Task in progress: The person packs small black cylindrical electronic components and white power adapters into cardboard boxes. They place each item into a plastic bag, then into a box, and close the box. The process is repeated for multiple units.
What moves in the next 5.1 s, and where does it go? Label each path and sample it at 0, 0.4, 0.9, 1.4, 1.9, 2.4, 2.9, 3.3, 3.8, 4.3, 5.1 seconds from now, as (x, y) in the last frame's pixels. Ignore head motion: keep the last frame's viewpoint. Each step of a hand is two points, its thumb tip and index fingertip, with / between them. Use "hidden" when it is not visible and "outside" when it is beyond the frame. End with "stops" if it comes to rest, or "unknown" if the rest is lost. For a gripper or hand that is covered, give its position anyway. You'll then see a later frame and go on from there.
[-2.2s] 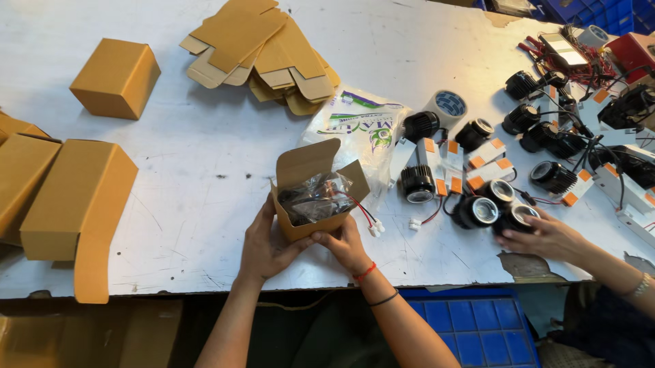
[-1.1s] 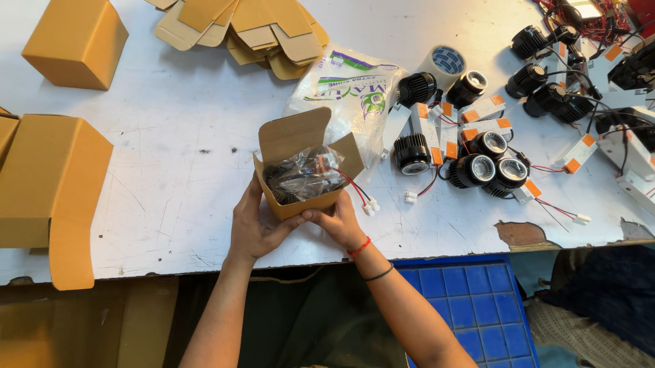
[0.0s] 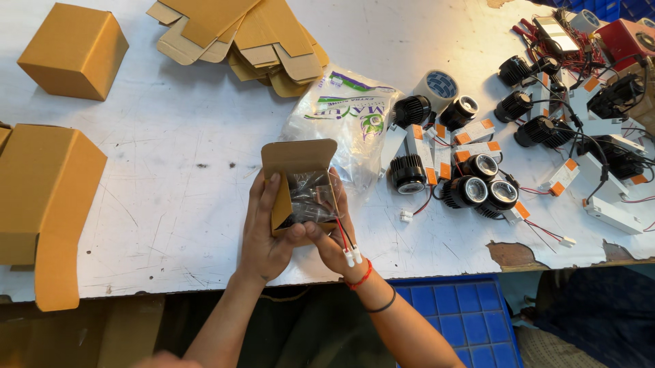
small brown cardboard box: (305, 196) (308, 200) (303, 201) (304, 201) (302, 193) (302, 190) (305, 197) (306, 202) (302, 196) (317, 204) (316, 215)
red wire with white connectors: (350, 251) (356, 258) (332, 237) (290, 186) hidden hidden hidden hidden hidden (323, 196) hidden
left hand: (303, 227)/(276, 173) (302, 223)/(266, 169) (306, 224)/(265, 170) (306, 223)/(261, 170) (305, 220)/(261, 166) (307, 219)/(265, 169) (306, 223)/(258, 171) (305, 222)/(267, 171) (311, 222)/(270, 173) (313, 225)/(263, 178) (325, 238)/(312, 202)
right hand: (307, 226)/(335, 172) (309, 242)/(348, 178) (349, 226)/(338, 220) (314, 194)/(315, 188) (297, 195)/(295, 187) (311, 203)/(315, 196) (311, 211)/(317, 210) (326, 210)/(327, 210) (315, 223)/(320, 204) (370, 181)/(354, 161) (335, 203)/(330, 200)

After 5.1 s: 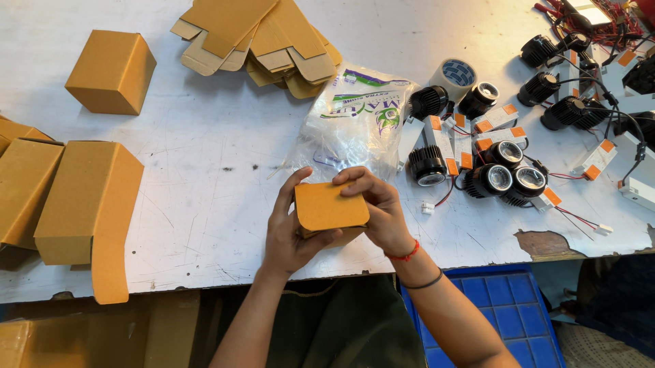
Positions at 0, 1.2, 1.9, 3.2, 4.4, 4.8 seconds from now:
small brown cardboard box: (331, 212) (322, 199) (322, 200) (321, 201) (146, 63) (149, 61)
left hand: (341, 233)/(326, 199) (329, 216)/(300, 162) (323, 214)/(303, 179) (334, 226)/(288, 172) (165, 77)/(141, 51) (161, 74)/(135, 47)
right hand: (347, 199)/(342, 196) (330, 211)/(333, 180) (336, 214)/(331, 196) (373, 130)/(313, 108) (301, 217)/(302, 212) (303, 214)/(305, 211)

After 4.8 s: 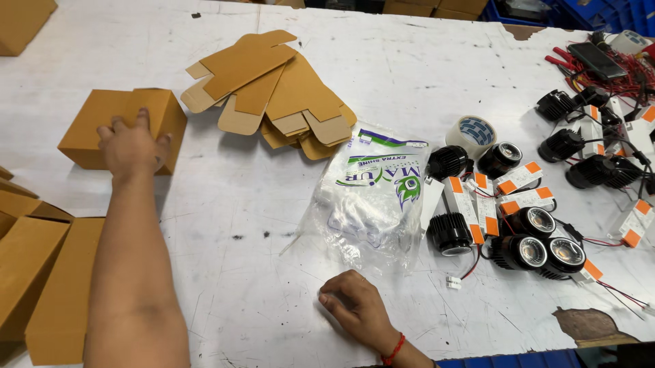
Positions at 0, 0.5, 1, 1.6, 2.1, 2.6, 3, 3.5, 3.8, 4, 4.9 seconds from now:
small brown cardboard box: (156, 128) (148, 145) (139, 146) stops
small brown cardboard box: (70, 286) (70, 286) (70, 286) (70, 286) (94, 278) (212, 337) (227, 292) (188, 264) stops
black cylindrical LED light: (450, 233) (450, 233) (450, 233) (450, 233) (450, 233) (450, 233) (448, 229) (436, 259) (431, 256) stops
clear plastic bag: hidden hidden hidden hidden hidden hidden hidden hidden (354, 251) (333, 293) (286, 300)
left hand: (167, 138)/(142, 111) (148, 140)/(116, 134) (215, 205)/(193, 176) (260, 167)/(239, 156) (121, 301)/(44, 278) outside/(209, 349) (247, 323)/(215, 292) (360, 275)/(323, 246) (339, 265)/(337, 257) (305, 305)/(297, 319) (326, 285)/(326, 275)
right hand: (323, 299)/(324, 294) (321, 302)/(323, 299) (323, 302)/(324, 297) (321, 302)/(322, 298) (320, 303)/(322, 299) (356, 324)/(356, 322) (434, 247)/(451, 226) (426, 286)/(438, 263) (439, 290)/(452, 278) (396, 327)/(404, 301) (341, 297)/(333, 280)

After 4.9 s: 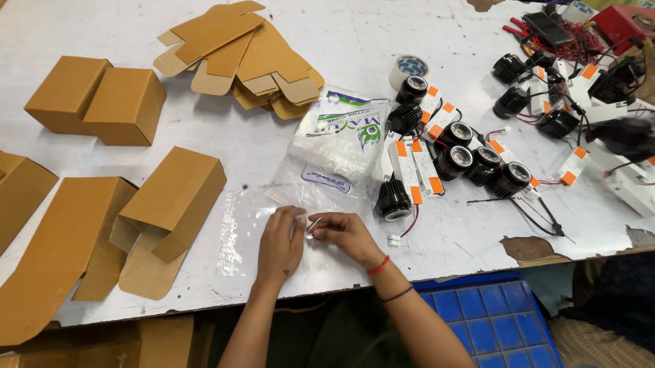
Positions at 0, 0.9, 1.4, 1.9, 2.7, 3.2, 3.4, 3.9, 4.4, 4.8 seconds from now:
black cylindrical LED light: (393, 199) (393, 199) (393, 199) (393, 199) (398, 198) (464, 257) (551, 236) (482, 210) (324, 247) (294, 246)
clear plastic bag: (268, 233) (274, 234) (276, 234) (279, 245) (266, 218) (266, 215) (265, 214) (268, 219) (264, 232) (264, 236)
white power adapter: (427, 168) (427, 168) (427, 168) (427, 168) (427, 168) (447, 186) (439, 181) (435, 213) (395, 249) (395, 249)
left hand: (303, 217)/(304, 211) (311, 217)/(307, 225) (318, 226)/(311, 227) (320, 239)/(308, 246) (307, 231)/(307, 221) (303, 230)/(305, 220) (303, 231)/(305, 220) (302, 230)/(302, 216) (305, 224)/(308, 220) (284, 235)/(284, 223)
right hand: (318, 232)/(312, 220) (314, 231)/(312, 229) (315, 237)/(315, 235) (321, 241)/(328, 233) (378, 207)/(396, 182) (449, 266)/(484, 240) (559, 254)/(567, 229) (509, 217)/(474, 184) (334, 261)/(308, 229) (288, 268)/(286, 225)

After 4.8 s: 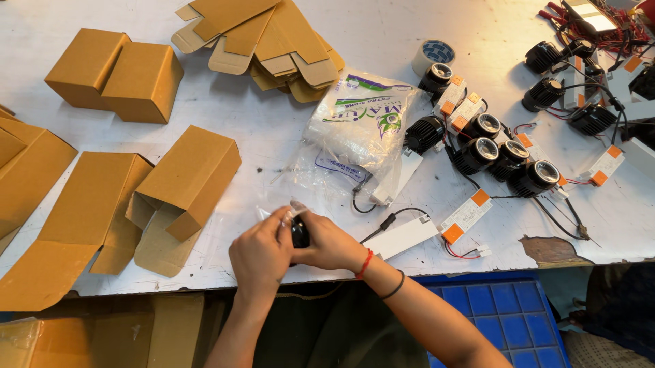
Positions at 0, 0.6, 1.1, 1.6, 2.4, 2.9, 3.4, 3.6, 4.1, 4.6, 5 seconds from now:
small brown cardboard box: (187, 181) (187, 181) (187, 181) (187, 181) (213, 185) (259, 177) (257, 223) stops
black cylindrical LED light: (298, 232) (273, 220) (312, 221) (310, 212) (320, 233) (329, 241) (320, 272) (301, 276) (197, 292) (216, 152) (234, 163)
clear plastic bag: (268, 220) (283, 224) (312, 230) (307, 225) (320, 241) (327, 248) (335, 268) (311, 269) (186, 277) (209, 119) (231, 129)
white power adapter: (400, 238) (400, 238) (400, 238) (400, 238) (400, 238) (400, 238) (400, 238) (369, 254) (275, 259) (266, 165) (296, 150)
left hand: (288, 220)/(289, 208) (336, 247)/(336, 236) (327, 261)/(330, 250) (305, 273)/(293, 257) (212, 229)/(222, 220) (282, 212)/(294, 187) (330, 282)/(318, 244) (318, 278)/(302, 252) (241, 300)/(187, 240) (243, 131)/(221, 103) (272, 153)/(247, 119)
right hand: (291, 253)/(291, 210) (289, 242)/(289, 209) (358, 272)/(357, 247) (312, 239)/(328, 192) (347, 227)/(343, 225) (353, 231)/(345, 225) (351, 286)/(342, 233) (387, 281)/(374, 225) (319, 279)/(306, 213) (263, 178)/(265, 149) (289, 162)/(276, 111)

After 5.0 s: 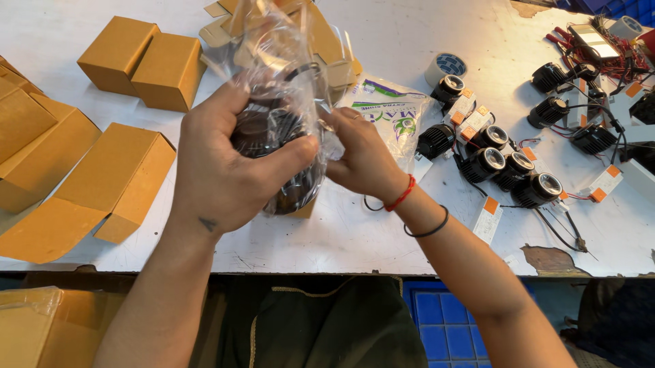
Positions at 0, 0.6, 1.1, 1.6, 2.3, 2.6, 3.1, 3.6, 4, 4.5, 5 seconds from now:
small brown cardboard box: (300, 204) (300, 204) (300, 204) (290, 182) (310, 217) (318, 219) (323, 220) (320, 214) (317, 213) (315, 208) (312, 204)
black cylindrical LED light: (276, 148) (298, 149) (282, 167) (343, 150) (356, 202) (351, 176) (347, 185) (351, 187) (355, 185) (358, 182) (348, 177)
clear plastic bag: (276, 118) (311, 117) (280, 141) (325, 135) (330, 187) (338, 158) (327, 170) (331, 172) stops
white power adapter: (330, 143) hidden hidden hidden hidden (330, 231) hidden hidden hidden hidden hidden
left hand: (311, 142)/(291, 110) (324, 154)/(304, 90) (296, 145)/(287, 120) (315, 176)/(244, 119) (296, 208)/(282, 167) (297, 215)/(291, 203) (339, 231)/(315, 214) (316, 208)/(311, 184) (316, 207)/(300, 200) (302, 190)/(299, 192) (299, 181)/(300, 175)
right hand: (312, 158)/(306, 108) (310, 167)/(310, 121) (311, 205)/(324, 112) (346, 158)/(333, 111) (380, 205)/(328, 150) (345, 177)/(345, 126) (344, 192)/(324, 141) (342, 202)/(323, 154) (350, 201)/(330, 156) (354, 199)/(334, 155) (340, 201)/(338, 157)

